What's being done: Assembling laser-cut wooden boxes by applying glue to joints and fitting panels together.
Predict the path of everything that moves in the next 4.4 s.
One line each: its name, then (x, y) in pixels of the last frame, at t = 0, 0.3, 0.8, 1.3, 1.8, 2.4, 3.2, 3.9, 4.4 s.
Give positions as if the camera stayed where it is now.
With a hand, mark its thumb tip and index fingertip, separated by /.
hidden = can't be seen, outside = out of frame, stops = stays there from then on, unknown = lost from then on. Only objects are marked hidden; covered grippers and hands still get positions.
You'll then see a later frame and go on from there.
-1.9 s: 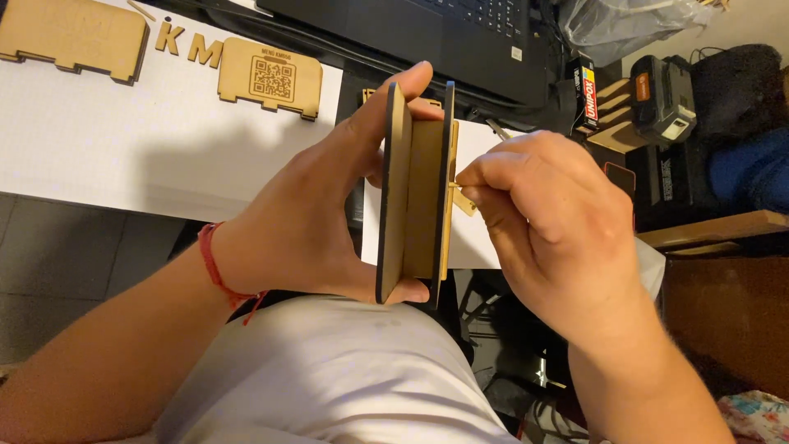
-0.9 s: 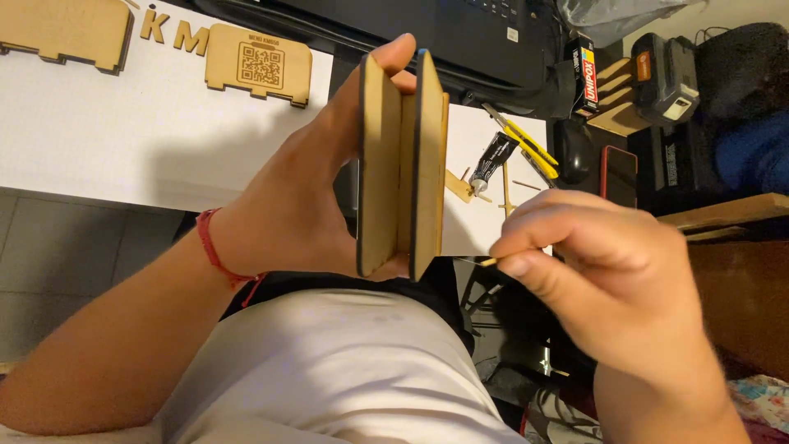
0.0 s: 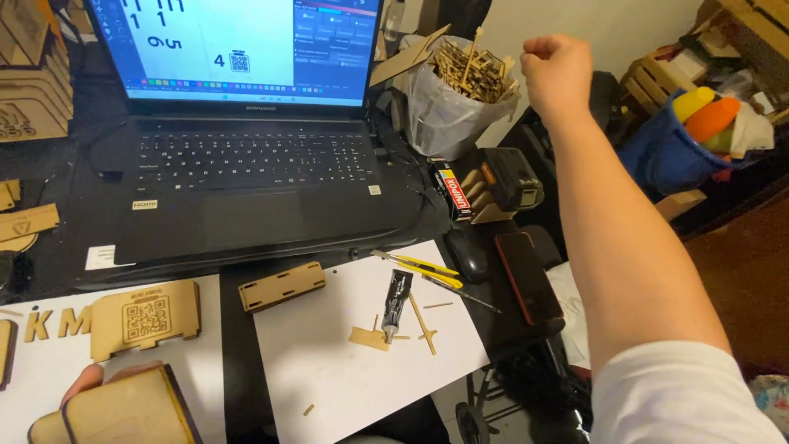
wooden holder with upright panels: (123, 413) (142, 441) outside (140, 440) (106, 374) (172, 410) outside outside outside
left hand: (348, 299)/(341, 142) (251, 439)/(242, 307) outside/(184, 431) outside/(189, 432) outside/(194, 322) outside/(216, 418) outside outside outside
right hand: (525, 55)/(524, 48) (458, 221)/(455, 214) (302, 418)/(301, 409) (306, 431)/(314, 419) (290, 430)/(281, 427) (359, 418)/(347, 394) outside outside outside/(413, 412)

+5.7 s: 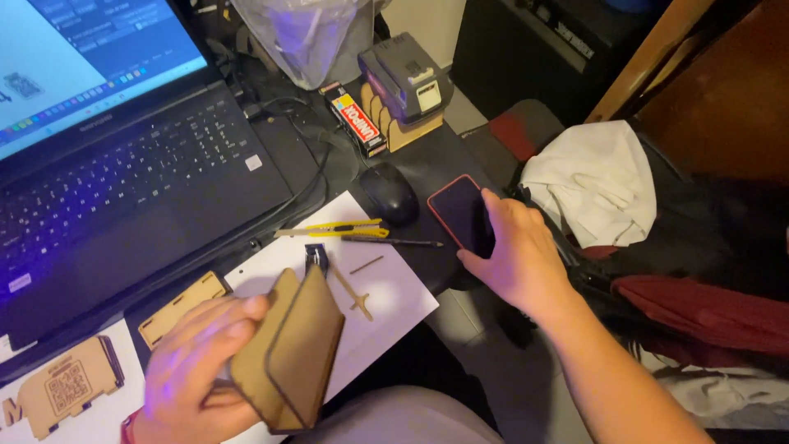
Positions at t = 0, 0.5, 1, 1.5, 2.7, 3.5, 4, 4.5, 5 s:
wooden holder with upright panels: (293, 349) (420, 234) (442, 160) (426, 147) (419, 142) (430, 137) stops
black power tool battery with orange label: (404, 78) (404, 78) (404, 78) (416, 89) (346, 19) (463, 105) (532, 156) (649, 167) (576, 215)
smartphone in red case: (466, 218) (484, 235) stops
left hand: (277, 376)/(248, 319) (398, 239)/(421, 211) (384, 167)/(428, 106) (395, 83)/(437, 66) (312, 44)/outside unknown
right hand: (464, 255)/(487, 192) (468, 217)/(456, 217) (475, 145)/(469, 149) (454, 137)/(444, 145) (446, 137)/(429, 137) (514, 151)/(512, 109) (503, 211)/(561, 83) (627, 196)/(675, 167) (565, 226)/(586, 213)

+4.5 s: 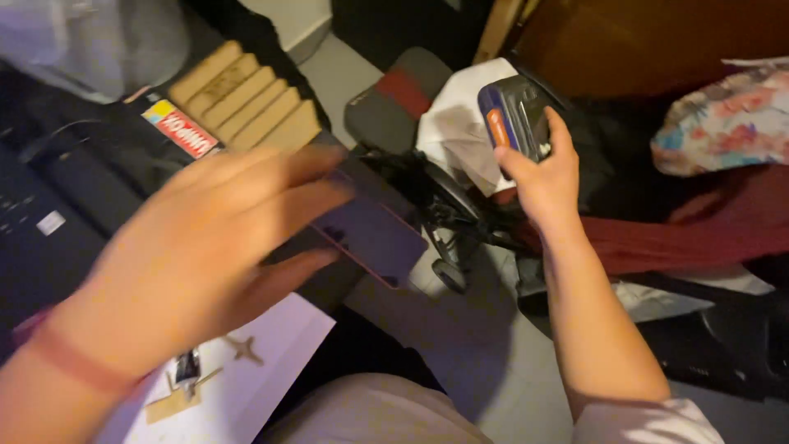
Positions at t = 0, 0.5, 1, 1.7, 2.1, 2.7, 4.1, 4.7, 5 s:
wooden holder with upright panels: (284, 126) (284, 126) (284, 126) (284, 126) (284, 126) (284, 126) (259, 103) (262, 108) (264, 113)
wooden holder with KM lettering: (216, 80) (216, 80) (216, 80) (220, 72) (204, 69) (176, 47) stops
wooden holder with upright panels: (251, 104) (251, 104) (251, 104) (251, 104) (251, 104) (251, 104) (233, 68) (246, 73) (245, 74)
black power tool battery with orange label: (515, 118) (468, 172) (475, 157) (475, 180) (471, 184) (466, 183) (471, 191) (465, 186) (461, 189)
left hand: (329, 265)/(339, 200) (150, 384)/(147, 336) (199, 156)/(200, 169) (191, 96)/(196, 120) (165, 102)/(204, 100) (229, 96)/(207, 116) (215, 90)/(214, 108) (227, 96)/(225, 109) (223, 99)/(225, 117)
right hand: (500, 154)/(540, 111) (460, 187)/(479, 167) (474, 189)/(499, 135) (477, 217)/(499, 155) (472, 224)/(496, 157) (470, 224)/(493, 159) (475, 232)/(496, 165) (470, 234)/(491, 159) (468, 237)/(489, 161)

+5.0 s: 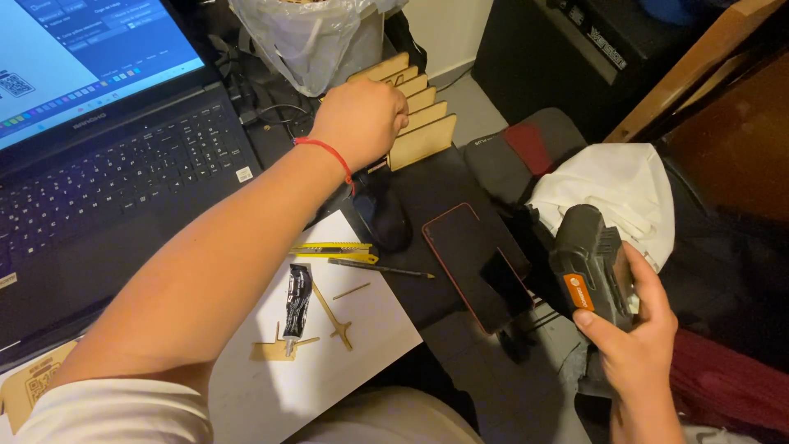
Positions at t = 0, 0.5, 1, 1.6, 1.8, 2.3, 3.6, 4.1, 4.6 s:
wooden holder with KM lettering: (391, 72) (391, 72) (388, 78) (380, 53) (335, 45) (2, 241) outside outside outside
wooden holder with upright panels: (417, 100) (416, 101) (403, 108) stops
black power tool battery with orange label: (593, 265) (594, 268) (604, 272) (574, 179) (514, 108) (403, 81) (201, 254) stops
left hand: (398, 117)/(392, 131) (398, 119)/(395, 131) (359, 80)/(359, 94) (364, 65)/(347, 77) (327, 75)/(299, 91) (7, 280)/(8, 277) outside outside outside
right hand: (580, 313)/(627, 247) (581, 315)/(627, 248) (589, 319)/(635, 250) (549, 231)/(604, 153) (494, 160)/(545, 85) (386, 117)/(429, 60) outside outside outside

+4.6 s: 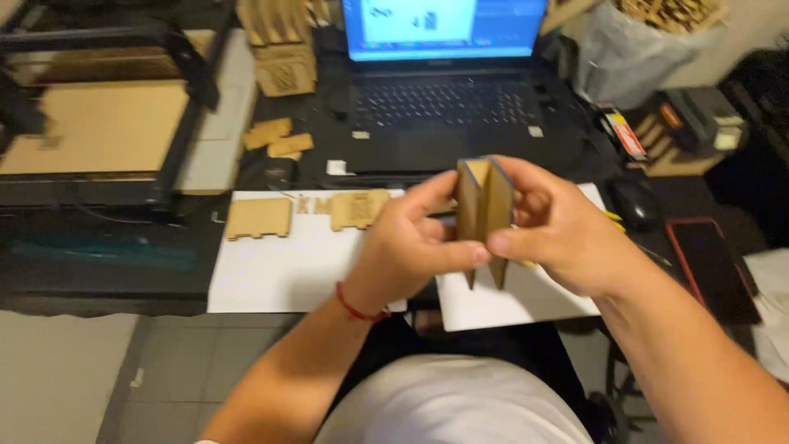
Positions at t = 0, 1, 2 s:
wooden holder with KM lettering: (483, 216) (397, 162) (281, 94)
left hand: (486, 251)/(485, 175) (358, 181)/(359, 190) (257, 91)/(256, 91)
right hand: (494, 244)/(470, 169) (398, 157)/(432, 139) (628, 274)/(609, 260)

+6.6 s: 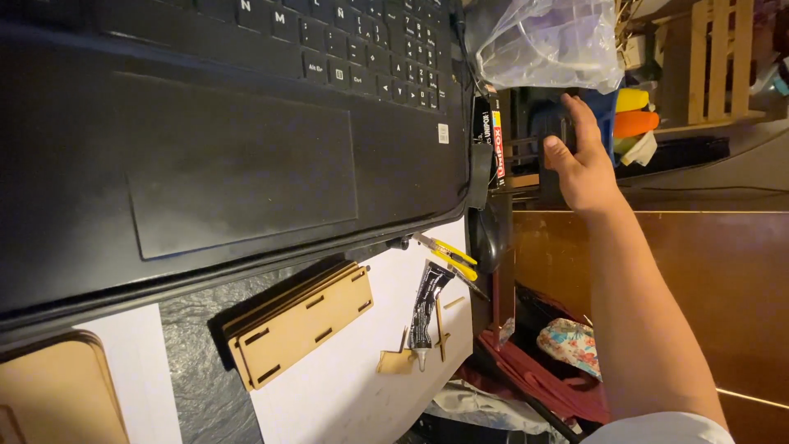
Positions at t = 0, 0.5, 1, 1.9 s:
black power tool battery with orange label: (555, 146) (556, 144) (649, 249) hidden
right hand: (548, 136)/(564, 94) (549, 139)/(572, 93) (547, 366)/(564, 313) outside

